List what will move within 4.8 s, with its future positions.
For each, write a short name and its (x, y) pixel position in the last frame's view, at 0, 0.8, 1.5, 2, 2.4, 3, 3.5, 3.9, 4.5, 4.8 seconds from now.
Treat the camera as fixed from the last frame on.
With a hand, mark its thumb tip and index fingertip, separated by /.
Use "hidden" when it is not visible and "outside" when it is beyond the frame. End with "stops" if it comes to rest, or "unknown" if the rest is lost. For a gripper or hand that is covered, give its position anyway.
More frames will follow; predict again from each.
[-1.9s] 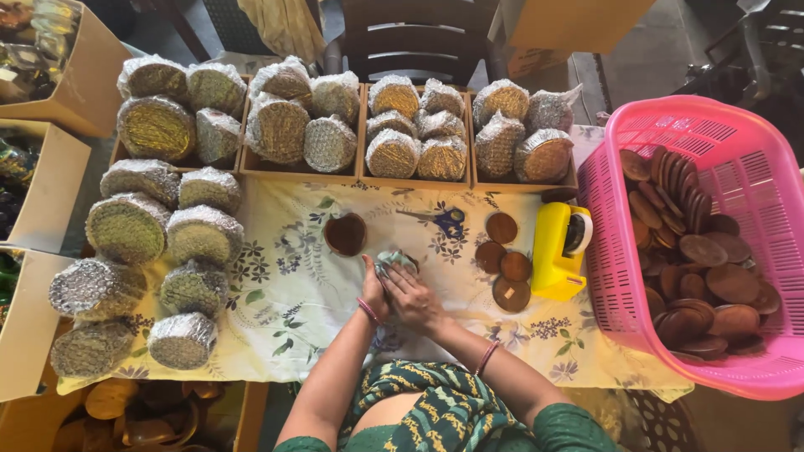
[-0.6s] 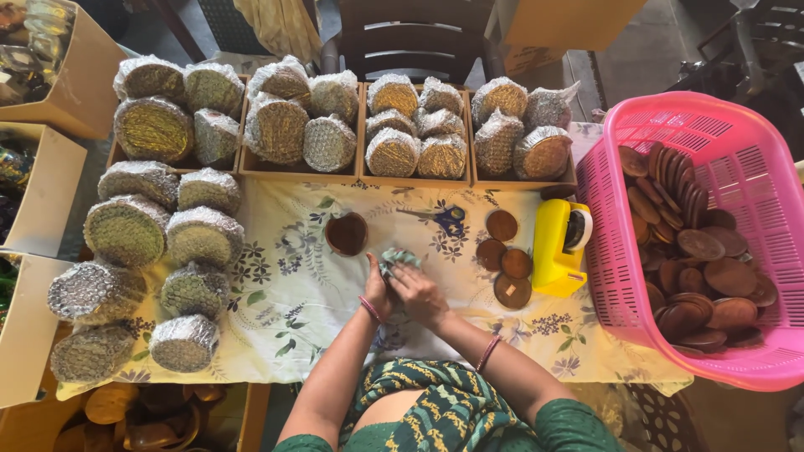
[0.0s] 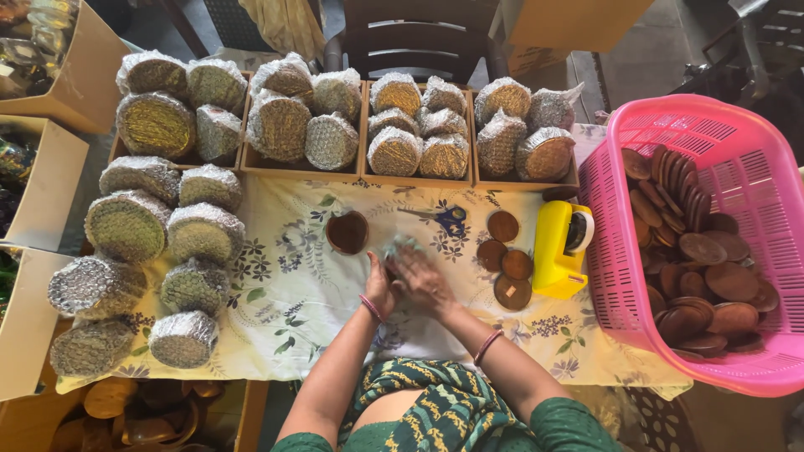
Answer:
light green cloth: (401, 247) (397, 260) (420, 228) (402, 245) (402, 244) (398, 237) (403, 234) (407, 233) (399, 241) (405, 233)
round brown wooden coaster: (391, 270) (402, 266) (413, 262) (406, 264) (401, 264) stops
left hand: (368, 253)/(404, 255) (362, 251)/(400, 249) (402, 248)/(418, 243) (376, 233)/(404, 242) (363, 238)/(407, 242) (367, 243)/(407, 246) stops
right hand: (398, 282)/(389, 260) (401, 301)/(390, 278) (418, 234)/(413, 232) (409, 269)/(403, 255) (394, 280)/(391, 252) (392, 283)/(390, 246) (391, 284)/(394, 245) (393, 281)/(398, 240) (387, 293)/(390, 247) (392, 283)/(397, 242)

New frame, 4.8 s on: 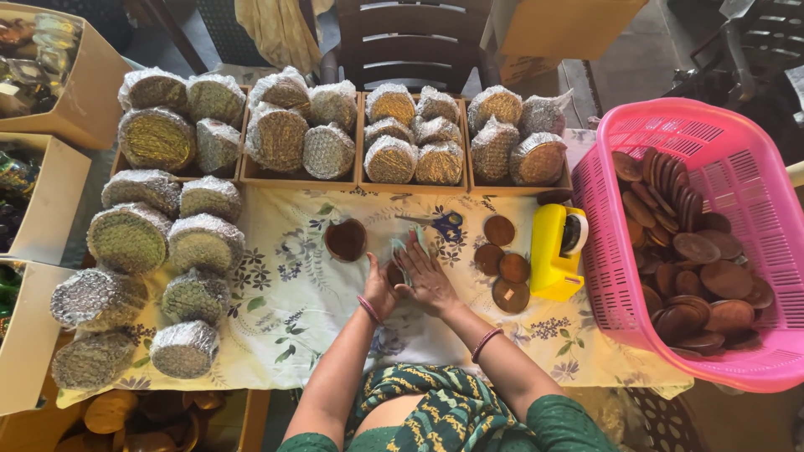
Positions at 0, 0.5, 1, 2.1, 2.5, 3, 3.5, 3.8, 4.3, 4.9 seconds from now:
light green cloth: (404, 241) (401, 244) (408, 257) (380, 282) (369, 290) (408, 275) (400, 358) (379, 270) (405, 245) (385, 255)
round brown wooden coaster: (396, 274) (393, 274) (391, 276) (384, 293) (390, 293) (396, 294) (374, 286) (395, 268) (398, 261) (402, 252)
left hand: (367, 251)/(403, 250) (367, 249)/(406, 249) (371, 254)/(405, 255) (369, 279)/(373, 274) (342, 291)/(372, 282) (394, 284)/(402, 274) (358, 276)/(367, 263) (360, 261)/(394, 251) (379, 260)/(418, 248) (368, 244)/(399, 234)
right hand: (393, 290)/(397, 249) (390, 292)/(400, 250) (397, 317)/(393, 277) (385, 301)/(386, 290) (366, 334)/(359, 311) (409, 294)/(409, 277) (412, 350)/(393, 348) (388, 297)/(382, 274) (413, 265)/(409, 252) (393, 283)/(384, 259)

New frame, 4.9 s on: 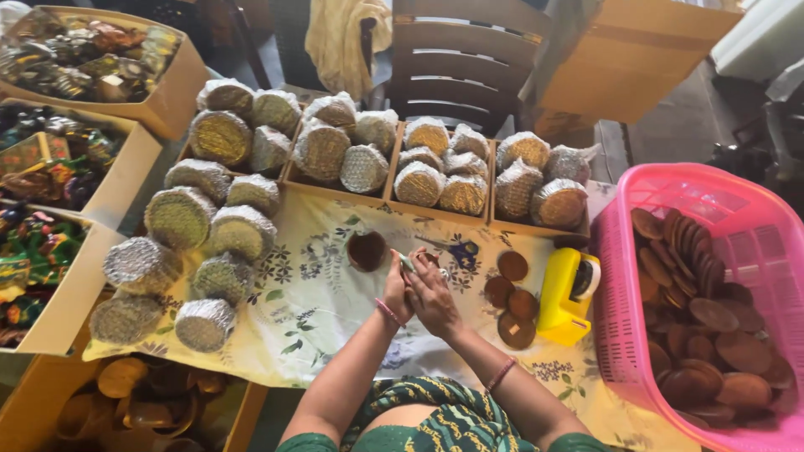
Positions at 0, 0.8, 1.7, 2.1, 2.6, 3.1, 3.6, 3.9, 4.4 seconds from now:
light green cloth: (407, 262) (440, 269) (449, 288) (510, 252) (419, 274) (428, 264) (419, 275) (421, 269) (441, 304)
round brown wooden coaster: (423, 264) (425, 275) (373, 244) (361, 245) stops
round brown wooden coaster: (513, 265) (513, 265) (513, 265) (512, 266) (415, 285) (420, 292) (415, 294) (416, 291) (427, 282)
left hand: (392, 251)/(423, 247) (423, 263)/(426, 256) (370, 241)/(364, 228) (436, 297)/(439, 290) (394, 268)/(430, 276) (392, 270)/(428, 273) (391, 275)/(422, 276) (392, 269)/(426, 276) (415, 274)/(430, 276)
right hand: (410, 290)/(406, 266) (434, 273)/(436, 264) (441, 297)/(445, 290) (487, 266)/(508, 246) (411, 292)/(417, 263) (420, 281)/(430, 255) (406, 304)/(415, 268) (413, 295)/(421, 264) (428, 331)/(413, 304)

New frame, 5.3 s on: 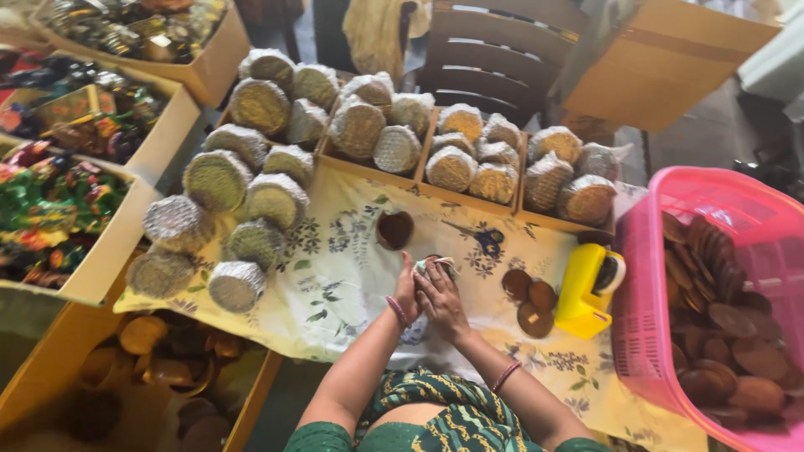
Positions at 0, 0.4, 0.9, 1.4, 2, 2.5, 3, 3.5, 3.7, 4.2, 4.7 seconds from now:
light green cloth: (430, 266) (445, 270) (443, 271) (444, 271) (449, 267) (445, 268) (446, 264) (460, 267) (445, 271) (449, 264) (463, 248)
round brown wooden coaster: (435, 267) (442, 272) (433, 285) (437, 278) (440, 269) (435, 274) (431, 279) (436, 274) (439, 273) (430, 275) (446, 262)
left hand: (406, 252)/(442, 258) (420, 251)/(452, 264) (415, 256)/(447, 268) (421, 255)/(449, 263) (412, 248)/(446, 260) (410, 250)/(445, 261) (411, 251)/(445, 263) (422, 259)/(440, 265) (425, 259)/(445, 265) (427, 261)/(440, 265) (428, 243)/(454, 246)
right hand: (421, 293)/(417, 271) (442, 293)/(436, 271) (440, 294)/(436, 272) (435, 295)/(444, 264) (435, 290)/(434, 270) (436, 292)/(436, 269) (445, 281)/(439, 265) (449, 280)/(449, 267) (438, 287)/(436, 274) (444, 279)/(438, 261) (454, 264)/(462, 244)

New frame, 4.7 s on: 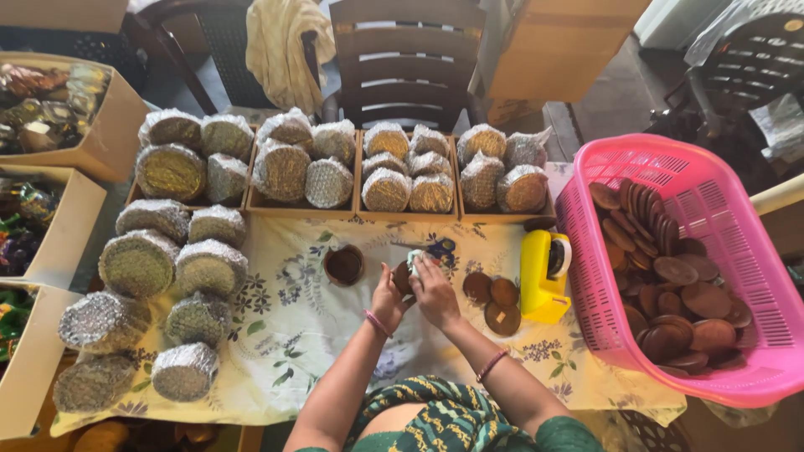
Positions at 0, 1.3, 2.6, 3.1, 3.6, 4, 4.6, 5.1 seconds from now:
light green cloth: (418, 260) (397, 254) (403, 281) (410, 287) (408, 280) (414, 285) (414, 294) (415, 281)
round brown wooden coaster: (404, 277) (399, 278) (397, 293) (401, 291) stops
left hand: (383, 263)/(410, 258) (387, 263)/(405, 257) (382, 269)/(405, 272) (389, 276)/(408, 271) stops
right hand: (413, 278)/(416, 256) (415, 289)/(408, 269) (405, 301)/(396, 285) (419, 301)/(407, 292) (413, 293)/(407, 278) (416, 298)/(416, 293) (420, 312)/(411, 304) (418, 298)/(411, 282)

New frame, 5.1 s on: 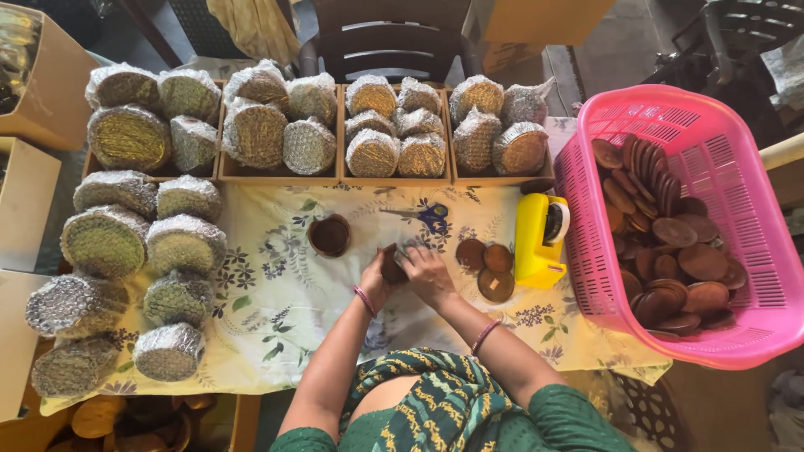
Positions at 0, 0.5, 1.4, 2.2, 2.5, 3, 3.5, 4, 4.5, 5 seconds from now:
light green cloth: (404, 251) (390, 250) (397, 260) (398, 253) (413, 257) (396, 255) (407, 261) (399, 267) (395, 249) (412, 249)
right hand: (407, 269)/(400, 252) (392, 270)/(386, 259) (398, 287)/(387, 277) (400, 281)/(389, 271) (413, 276)/(407, 262) (392, 277)/(386, 269) (407, 278)/(405, 273) (396, 295)/(393, 289) (393, 270)/(389, 265) (408, 267)/(406, 259)

